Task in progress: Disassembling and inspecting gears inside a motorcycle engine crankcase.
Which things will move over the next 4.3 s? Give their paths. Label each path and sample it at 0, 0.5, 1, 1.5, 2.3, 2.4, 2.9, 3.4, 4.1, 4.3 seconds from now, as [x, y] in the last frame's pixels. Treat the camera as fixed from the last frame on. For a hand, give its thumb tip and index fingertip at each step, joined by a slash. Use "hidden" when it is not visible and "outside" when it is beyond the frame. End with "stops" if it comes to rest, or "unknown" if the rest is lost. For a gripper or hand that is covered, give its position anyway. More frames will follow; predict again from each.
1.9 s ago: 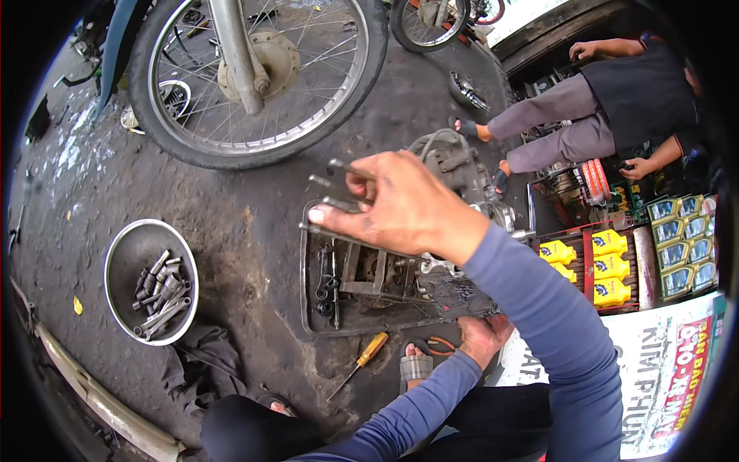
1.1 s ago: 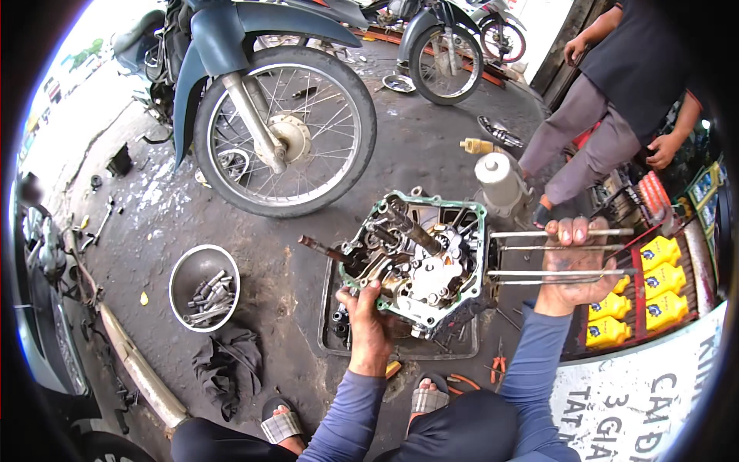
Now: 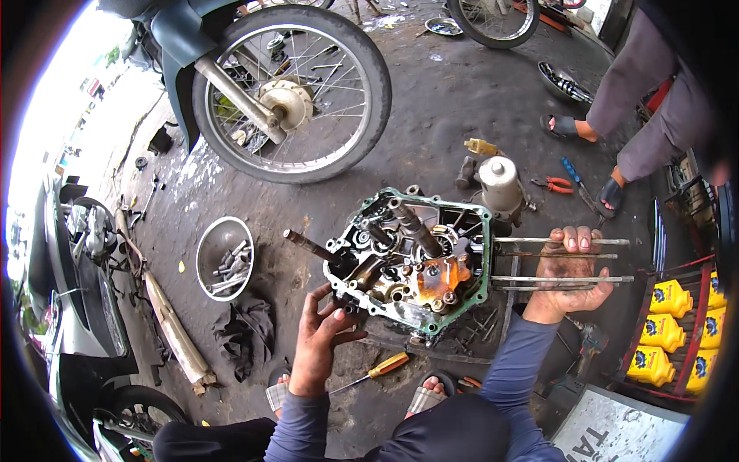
engine crankcase with gears and shafts: [413, 261] [426, 275] [438, 282] stops
crankcase half with green gasket: [413, 261] [425, 274] [442, 282] stops
dark grey rag: [245, 334] [245, 334] [245, 334] [245, 334] [270, 319] [283, 314] [255, 317] [226, 315] [246, 311] [264, 310]
left hand: [341, 311]/[336, 291] [340, 261]/[342, 243] [358, 271]/[355, 237] [285, 306]/[285, 296] [236, 342]/[227, 342] [233, 340]/[232, 334] [247, 341]/[245, 333] [249, 341]/[258, 321] [260, 336]/[267, 331] [264, 343]/[262, 337]
right hand: [610, 279]/[599, 236] [590, 300]/[584, 274] [568, 311]/[558, 285] [525, 338]/[500, 336] [285, 309]/[285, 314] [288, 303]/[288, 306] [262, 312]/[279, 313] [211, 319]/[217, 315] [260, 315]/[266, 320] [281, 308]/[284, 309]

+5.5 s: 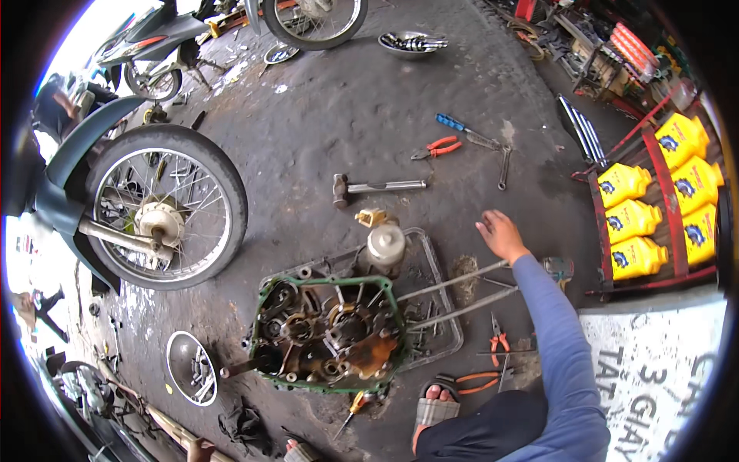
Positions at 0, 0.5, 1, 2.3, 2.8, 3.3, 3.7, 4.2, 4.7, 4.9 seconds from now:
engine crankcase with gears and shafts: [328, 329] [328, 329] [328, 329] [329, 340] [330, 339] [346, 313] [343, 316] [340, 318] stops
crankcase half with green gasket: [328, 331] [328, 331] [328, 331] [329, 334] [328, 334] [346, 307] [343, 310] [340, 312] stops
steel-handled hammer: [369, 187] [365, 194] [466, 174] [350, 418] [349, 417] [351, 420] [347, 429] [344, 429] [343, 424] [356, 424]
left hand: [210, 442]/[201, 437] outside [218, 376]/[217, 363] [239, 328]/[259, 309] [251, 338]/[263, 322] [305, 269]/[310, 256] [317, 278]/[329, 258] [329, 276]/[333, 265] [325, 272]/[333, 261] [326, 269]/[334, 257]
right hand: [480, 227]/[486, 220] [407, 204]/[408, 191] [497, 215]/[506, 220] [387, 390]/[380, 398] [394, 387]/[389, 393] [393, 387]/[390, 397] [387, 395]/[385, 400] stops

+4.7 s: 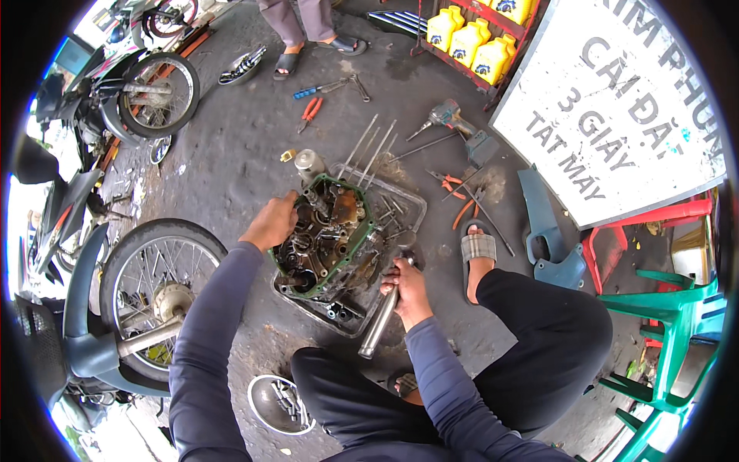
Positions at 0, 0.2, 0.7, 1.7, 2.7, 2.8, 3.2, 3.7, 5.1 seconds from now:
steel-handled hammer: [389, 300] [393, 285] [391, 287] [385, 290] [393, 283] [389, 291] [390, 290] [396, 282] [433, 323]
left hand: [293, 213]/[292, 205] [291, 210]/[291, 201] [290, 212]/[292, 202] [293, 210]/[291, 205] [294, 211]/[295, 205] [294, 211]/[293, 205] [295, 212]/[292, 207] [294, 214]/[290, 209] [258, 266]/[249, 252]
right hand: [397, 255]/[398, 263] [392, 249]/[394, 256] [383, 255]/[388, 262] [385, 255]/[390, 262] [381, 258]/[389, 263] [385, 256]/[391, 261] [387, 257]/[393, 262] [384, 260]/[391, 263] [377, 158]/[349, 143]

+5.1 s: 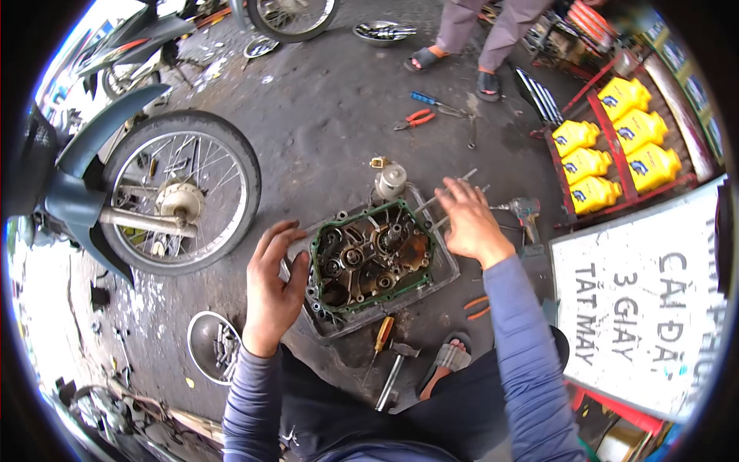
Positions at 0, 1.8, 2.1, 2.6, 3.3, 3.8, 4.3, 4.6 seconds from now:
steel-handled hammer: [395, 372] [395, 372] [395, 372] [385, 368] [358, 355] [330, 348] [322, 351] [321, 350]
left hand: [302, 255]/[302, 235] [356, 361]/[353, 351] [294, 262]/[294, 256] [334, 223]/[333, 222] [348, 233]/[346, 220] [345, 230]/[349, 219] [338, 224]/[336, 208] [339, 231]/[335, 213]
right hand: [459, 219]/[447, 190] [451, 225]/[450, 215] [441, 356]/[459, 349] [381, 361]/[393, 367] [377, 331]/[377, 338] [334, 330]/[336, 338] [333, 331]/[334, 341] [328, 331]/[331, 340]

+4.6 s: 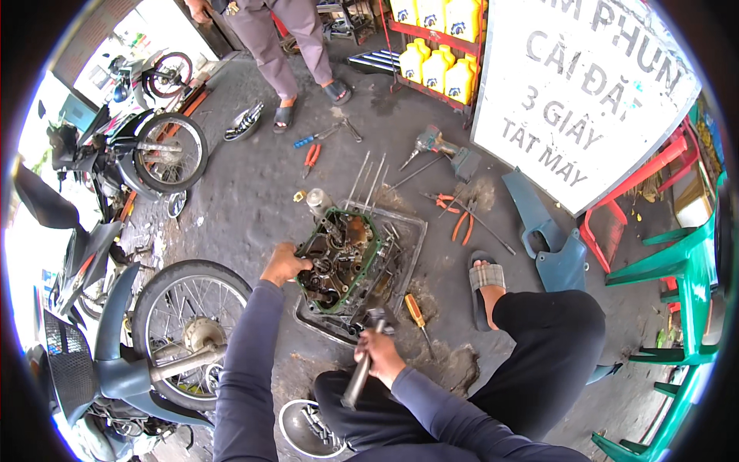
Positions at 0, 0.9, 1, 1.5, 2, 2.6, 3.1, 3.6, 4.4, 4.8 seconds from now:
steel-handled hammer: [367, 352] [364, 360] [368, 358] [364, 360] [387, 351] [400, 307] [405, 309] [411, 297] [406, 298] [404, 299]
left hand: [309, 265]/[300, 257] [306, 270]/[292, 259] [306, 268]/[291, 256] [306, 272]/[292, 262] [306, 273]/[290, 262] [308, 273]/[293, 262] [309, 274]/[293, 264] [309, 275]/[292, 266] stops
right hand: [358, 334]/[365, 338] [356, 345]/[360, 349] [359, 346]/[362, 349] [355, 345]/[364, 350] [382, 324]/[387, 330] [390, 295]/[398, 299] [395, 290]/[402, 292] [398, 287]/[406, 290] [398, 285]/[404, 289] [395, 278]/[400, 282]

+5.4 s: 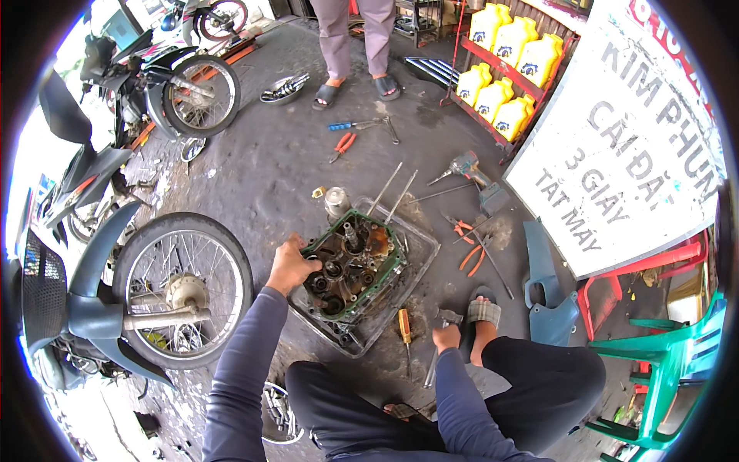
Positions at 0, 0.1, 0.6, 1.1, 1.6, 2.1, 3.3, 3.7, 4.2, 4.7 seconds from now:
crankcase half with green gasket: [350, 263] [351, 265] [345, 253] [343, 248] [341, 231] [427, 125] [536, 274] [556, 267] stops
blue fairing panel with pointed tip: [554, 321] [554, 321] [554, 321] [554, 321] [554, 321] [554, 321] [554, 321] [545, 353] [591, 355] [613, 311]
blue fairing panel with square opening: [539, 263] [539, 263] [539, 263] [539, 263] [539, 263] [539, 263] [539, 263] [539, 263] [543, 281] [552, 282]
left hand: [318, 263]/[303, 247] [318, 263]/[302, 246] [299, 286]/[287, 289] [304, 304]/[312, 310] [273, 304]/[287, 311] [271, 192]/[300, 194] [476, 239]/[465, 244] [494, 250]/[489, 244] [528, 273]/[526, 276] [531, 285]/[527, 288]
right hand: [437, 320]/[444, 321] [441, 284]/[451, 283] [407, 195]/[380, 181] [394, 204]/[375, 195] [398, 178]/[381, 170] [503, 137]/[497, 118] [506, 332]/[516, 323] [560, 355]/[559, 366] [602, 372]/[593, 383] [629, 309]/[632, 315]

